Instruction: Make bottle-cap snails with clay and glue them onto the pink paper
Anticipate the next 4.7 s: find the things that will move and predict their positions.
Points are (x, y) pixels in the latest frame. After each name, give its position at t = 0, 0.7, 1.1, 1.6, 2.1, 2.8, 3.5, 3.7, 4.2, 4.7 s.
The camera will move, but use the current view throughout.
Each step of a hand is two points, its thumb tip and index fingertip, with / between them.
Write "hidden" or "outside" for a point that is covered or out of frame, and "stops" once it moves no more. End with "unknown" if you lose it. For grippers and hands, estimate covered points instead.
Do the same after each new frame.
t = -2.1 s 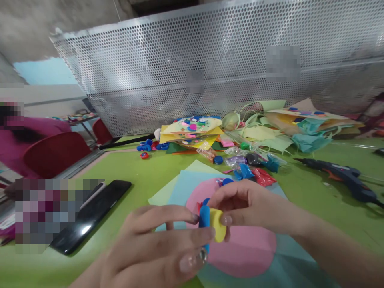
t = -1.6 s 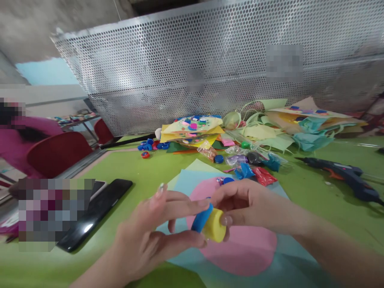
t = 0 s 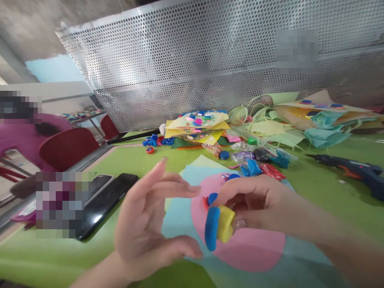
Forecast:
yellow bottle cap: (226, 224) (225, 221) (225, 222) (221, 222) (224, 222) (222, 222) (222, 224) (222, 225) (218, 213) (217, 215)
blue clay snail body: (212, 228) (211, 222) (210, 225) (206, 225) (211, 227) (207, 226) (208, 229) (208, 231) (205, 215) (206, 224)
left hand: (199, 257)/(161, 165) (218, 264)/(167, 169) (216, 265)/(174, 159) (204, 252)/(157, 156) (212, 230)/(184, 156) (204, 209)/(189, 157) (211, 213)/(204, 167) (211, 212)/(204, 166) (200, 198)/(192, 215) (206, 203)/(200, 214)
right hand: (230, 227)/(217, 209) (229, 224)/(219, 209) (228, 221)/(219, 211) (224, 223)/(214, 211) (224, 220)/(213, 213) (224, 221)/(212, 210) (222, 224)/(214, 216) (222, 224)/(211, 215) (219, 213)/(207, 204) (218, 214)/(210, 209)

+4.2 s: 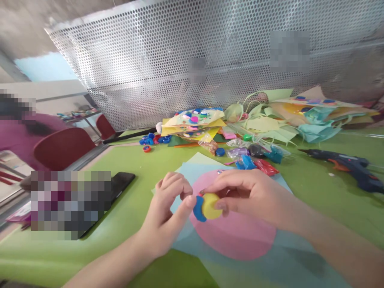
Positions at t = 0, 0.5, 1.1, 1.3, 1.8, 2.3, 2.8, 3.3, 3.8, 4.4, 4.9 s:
yellow bottle cap: (211, 206) (210, 209) (209, 210) (209, 206) (217, 176) (219, 171) (215, 178) (209, 203) (209, 209) (208, 213) (211, 211)
blue clay snail body: (199, 209) (200, 217) (199, 217) (198, 208) (205, 172) (207, 166) (203, 172) (198, 202) (200, 212) (198, 218) (198, 215)
left hand: (193, 193)/(186, 210) (200, 198)/(195, 209) (197, 191)/(192, 210) (192, 187)/(189, 202) (191, 216)/(178, 161) (202, 233)/(173, 167) (199, 198)/(195, 184) (200, 204)/(187, 212) (198, 204)/(192, 217) (200, 197)/(189, 206) (191, 195)/(188, 169)
right hand: (211, 206)/(201, 198) (211, 208)/(204, 203) (209, 211)/(204, 206) (210, 205)/(202, 201) (220, 172)/(213, 170) (222, 167)/(217, 163) (217, 177)/(213, 171) (211, 202)/(200, 189) (209, 210)/(200, 197) (210, 215)/(200, 201) (213, 209)/(198, 183)

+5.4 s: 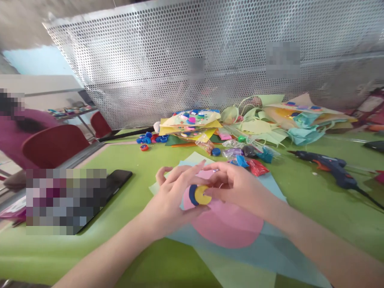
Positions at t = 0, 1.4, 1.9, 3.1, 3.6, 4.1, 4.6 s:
yellow bottle cap: (203, 195) (183, 179) stops
blue clay snail body: (193, 194) (183, 185) stops
plastic bag of blue clay: (239, 162) (233, 151) (211, 174) (202, 179) (205, 182) (205, 193) (218, 165)
left hand: (205, 205)/(207, 166) (181, 168)/(184, 162) (189, 174)/(191, 163) (193, 185)/(182, 145) (194, 179)/(164, 142) (197, 184)/(159, 141) (180, 167)/(157, 139)
right hand: (203, 193)/(201, 171) (236, 153)/(231, 145) (216, 169)/(208, 164) (211, 189)/(208, 155) (204, 180)/(205, 176) (203, 191)/(198, 187) (217, 160)/(215, 166)

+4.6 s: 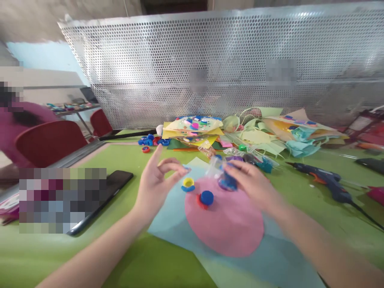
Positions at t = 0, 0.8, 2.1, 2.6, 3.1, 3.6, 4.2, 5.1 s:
plastic bag of blue clay: (223, 171) (233, 162) stops
left hand: (187, 171)/(165, 142) (207, 194)/(189, 161) (193, 177)/(188, 158) (189, 172)/(184, 159) (188, 176)/(191, 168) (203, 198)/(209, 173) (204, 200)/(214, 172) (207, 205)/(214, 177)
right hand: (222, 166)/(219, 172) (207, 197)/(198, 195) (215, 184)/(224, 190) (229, 201)/(226, 207) (225, 206)/(217, 200) (203, 204)/(218, 207) (208, 194)/(217, 191) (206, 194)/(210, 184)

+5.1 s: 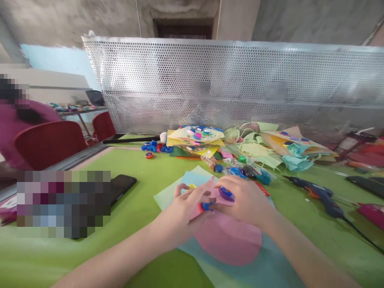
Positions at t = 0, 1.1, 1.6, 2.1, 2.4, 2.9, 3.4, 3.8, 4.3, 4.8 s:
yellow bottle cap: (191, 187) (190, 190) (198, 181) (199, 184) (199, 188) (196, 189) (199, 199) (198, 195) (199, 194) (199, 192)
blue clay snail body: hidden (189, 195) (196, 172) (195, 177) (193, 177) (188, 179) (188, 198) stops
left hand: (211, 213)/(219, 186) (189, 177)/(182, 162) (185, 171)/(180, 159) (189, 176)/(183, 163) (196, 194)/(199, 178) (194, 191)/(194, 167) (187, 173)/(182, 159) (188, 177)/(188, 161) (187, 173)/(191, 161) (192, 185)/(190, 163)
right hand: (210, 202)/(213, 193) (198, 190)/(193, 195) (202, 178)/(202, 179) (200, 180)/(203, 182) (201, 182)/(200, 186) (196, 199)/(197, 194) (203, 205)/(199, 201) (204, 204)/(202, 199) (203, 203)/(201, 199) (203, 200)/(201, 196)

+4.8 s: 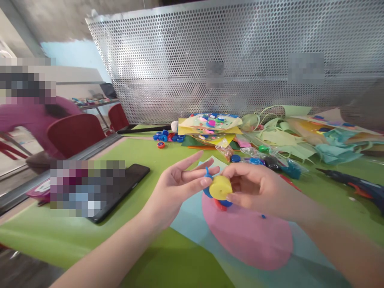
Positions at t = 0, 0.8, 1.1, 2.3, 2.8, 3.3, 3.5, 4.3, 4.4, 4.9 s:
yellow bottle cap: (220, 188) (257, 156) (261, 152) (242, 180) (240, 187) stops
blue clay snail body: (208, 190) (247, 152) (253, 157) (229, 181) (227, 190) (226, 192) (224, 190) (222, 191) (222, 191) (225, 190)
small blue clay piece: (208, 172) hidden hidden (224, 173) (222, 181) (220, 183) (218, 182) (216, 184) (216, 184) (219, 182)
small blue clay piece: (263, 216) (263, 216) (263, 216) (208, 174) hidden hidden hidden (221, 181) stops
left hand: (210, 178)/(206, 152) (238, 209)/(246, 208) (260, 213)/(270, 203) (215, 173)/(206, 145) (216, 172)/(209, 151) (216, 169)/(212, 152) (219, 173)/(214, 154) (216, 167)/(216, 154) (213, 164)/(216, 153) (224, 187)/(206, 144)
right hand: (223, 196)/(220, 190) (257, 164)/(261, 158) (263, 158)/(264, 150) (245, 183)/(246, 174) (245, 190)/(245, 182) (244, 193)/(244, 184) stops

